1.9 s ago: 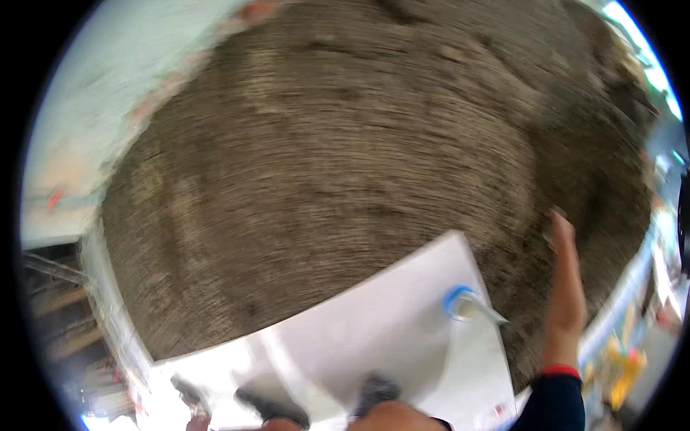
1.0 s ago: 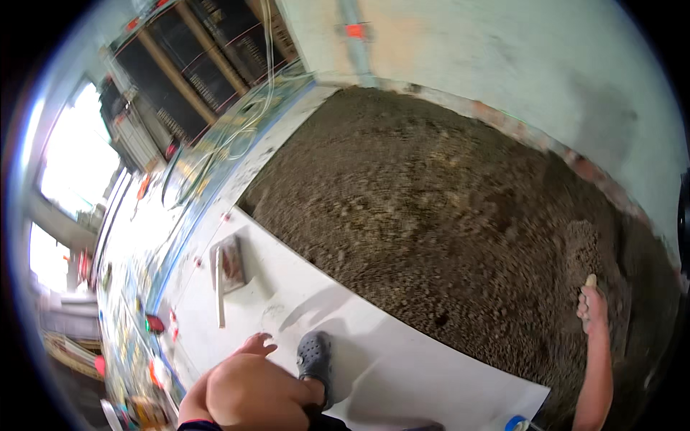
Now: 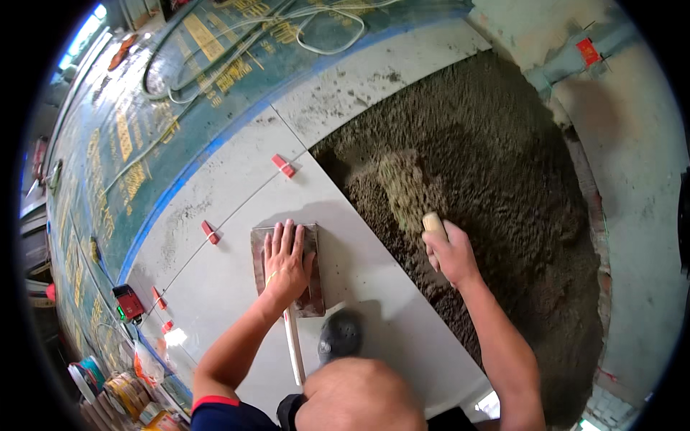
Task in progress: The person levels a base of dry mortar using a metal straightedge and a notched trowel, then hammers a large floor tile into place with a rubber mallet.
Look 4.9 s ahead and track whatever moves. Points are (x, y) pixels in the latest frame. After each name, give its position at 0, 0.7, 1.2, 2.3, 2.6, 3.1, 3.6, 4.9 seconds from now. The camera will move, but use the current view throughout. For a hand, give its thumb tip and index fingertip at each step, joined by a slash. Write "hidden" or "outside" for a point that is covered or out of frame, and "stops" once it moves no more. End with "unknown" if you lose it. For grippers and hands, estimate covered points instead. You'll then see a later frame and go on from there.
notched trowel with wooden handle: (418, 210) (420, 171) (486, 186) (379, 169) (447, 156) (476, 203) (531, 275) (452, 134)
left hand: (307, 253)/(298, 225) (360, 185)/(329, 168) (360, 191)/(334, 167) (296, 170)/(277, 159) (300, 169)/(280, 157) (293, 169)/(277, 155) (297, 168)/(273, 155) (302, 172)/(275, 160)
right hand: (428, 231)/(431, 240) (405, 209)/(414, 193) (467, 216)/(479, 205) (370, 190)/(382, 192) (425, 174)/(432, 181) (461, 215)/(466, 221) (547, 276)/(532, 286) (450, 153)/(462, 157)

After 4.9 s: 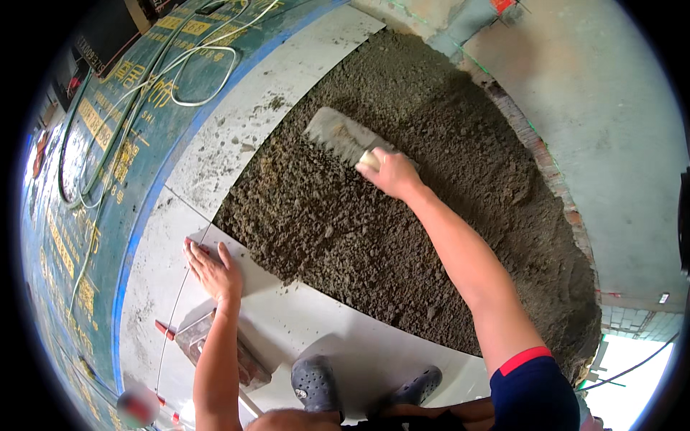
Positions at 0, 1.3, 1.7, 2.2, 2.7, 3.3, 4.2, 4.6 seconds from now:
notched trowel with wooden handle: (356, 144) (301, 176) (258, 238) (277, 241) (292, 297) (230, 258) (203, 220) (260, 128)
left hand: (217, 245)/(188, 242) (221, 246)/(192, 241) (213, 251)/(197, 239) (208, 251)/(198, 238) (204, 250)/(199, 238) (206, 253)/(199, 240) stops
right hand: (359, 168)/(376, 164) (306, 166)/(322, 189) (266, 223)/(287, 234) (282, 233)/(307, 227) (315, 299)/(322, 284) (239, 238)/(250, 254) (206, 208)/(218, 210) (266, 114)/(271, 136)

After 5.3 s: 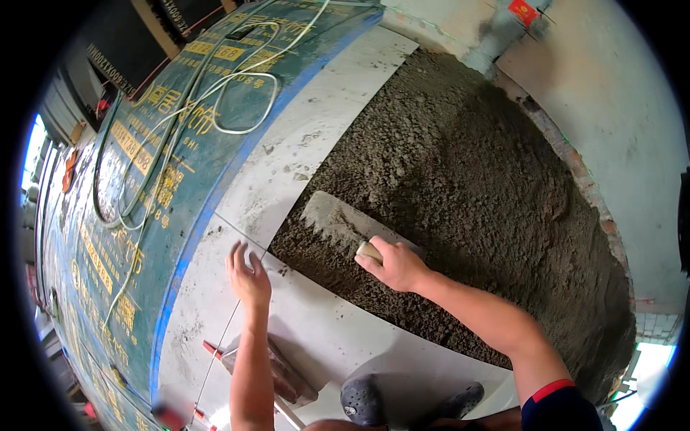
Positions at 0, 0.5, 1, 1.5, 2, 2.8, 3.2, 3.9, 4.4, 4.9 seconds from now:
notched trowel with wooden handle: (354, 230) (434, 98) (444, 78) (439, 62) (433, 52) (482, 89) (529, 138) (530, 190) (572, 348) outside
left hand: (251, 255)/(244, 245) (290, 181)/(268, 161) (297, 191)/(268, 164) (302, 194)/(270, 167) (303, 199)/(271, 169) (291, 193)/(262, 167) (288, 191)/(258, 165) (271, 186)/(248, 165) (264, 174)/(244, 157) (401, 254)/(401, 230)
right hand: (354, 256)/(369, 248) (423, 123)/(435, 130) (444, 106)/(453, 111) (445, 87)/(455, 92) (427, 67)/(432, 72) (463, 111)/(470, 119) (518, 153)/(527, 160) (516, 215)/(519, 214) (562, 358)/(567, 363) outside

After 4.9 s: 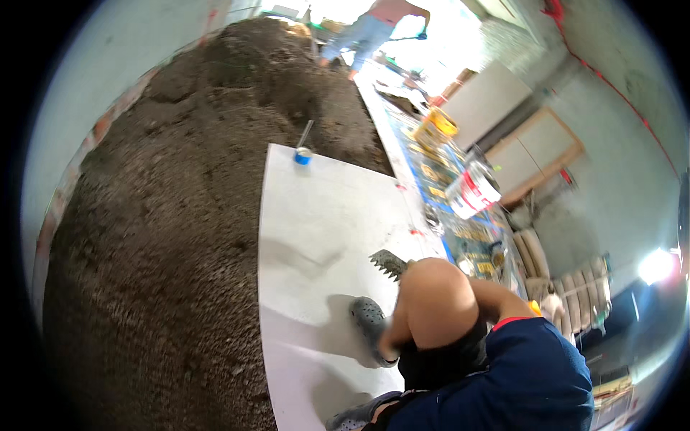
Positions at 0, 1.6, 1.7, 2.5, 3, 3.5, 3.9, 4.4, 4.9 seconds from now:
notched trowel with wooden handle: (392, 265) (480, 259) (480, 259) (480, 259) (480, 259) (480, 259) (480, 259) hidden hidden
long metal straightedge: hidden (501, 282) (521, 286) (531, 251) (520, 218) (395, 209) (304, 342) outside outside
left hand: outside (263, 274)/(251, 272) (278, 278)/(267, 279) (269, 273)/(258, 272) (425, 203)/(416, 195) (322, 112)/(271, 134) (194, 386)/(188, 393) outside (304, 420)/outside
right hand: (414, 270)/(419, 268) (496, 331)/(492, 334) (506, 332)/(501, 337) (550, 268)/(547, 268) (530, 285)/(528, 276) (454, 272)/(451, 264) (392, 275)/(386, 270) (369, 294)/(362, 286) (365, 280)/(357, 274)

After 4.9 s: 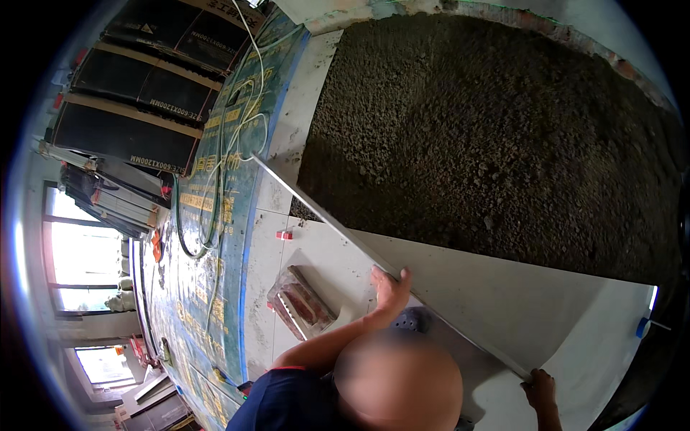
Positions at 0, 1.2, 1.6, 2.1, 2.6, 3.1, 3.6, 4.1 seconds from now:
long metal straightedge: (386, 272) (465, 181) (393, 179) (419, 150) (453, 163) (529, 196) (511, 178) (470, 169)
left hand: (408, 273)/(386, 269) (489, 219)/(471, 191) (394, 170)/(364, 150) (431, 157)/(402, 130) (465, 189)/(441, 152) (525, 246)/(516, 198) (511, 221)/(515, 192) (475, 205)/(472, 183)
right hand: (522, 388)/(532, 381) (494, 390)/(508, 389) (470, 321)/(481, 316) (459, 290)/(470, 288) (467, 326)/(479, 316) (462, 370)/(478, 363) (459, 357)/(476, 343) (458, 349)/(472, 332)

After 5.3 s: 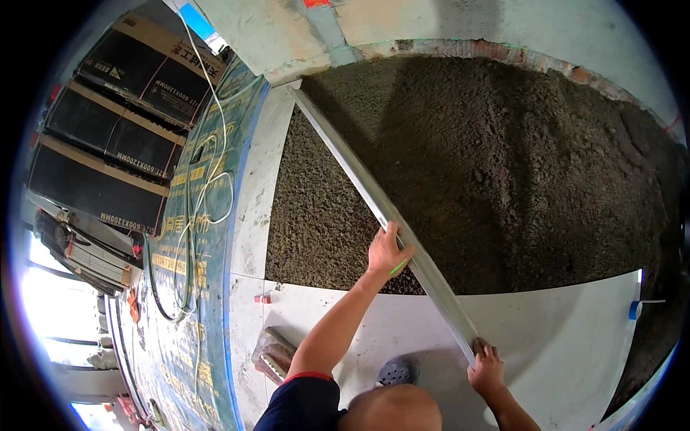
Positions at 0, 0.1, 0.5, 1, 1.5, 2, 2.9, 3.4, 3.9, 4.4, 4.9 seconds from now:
long metal straightedge: (390, 219) (393, 226) (397, 262) (384, 190) (385, 244) (391, 267) (383, 314) (373, 292) (363, 302) (433, 206) (445, 234)
left hand: (410, 245)/(395, 231) (415, 258)/(401, 243) (437, 321)/(428, 305) (395, 195)/(384, 188) (429, 290)/(421, 277) (446, 321)/(436, 306) (414, 339)/(399, 324) (392, 290)/(376, 286) (379, 301)/(364, 296) (440, 203)/(423, 195) (463, 240)/(450, 233)
right hand: (471, 369)/(477, 347) (475, 377)/(480, 356) (489, 405)/(494, 389) (469, 319)/(474, 296) (520, 366)/(519, 345) (529, 384)/(525, 366) (563, 368)/(557, 354) (530, 378)/(530, 367) (511, 396)/(510, 387) (501, 376)/(507, 362) (521, 394)/(526, 379)

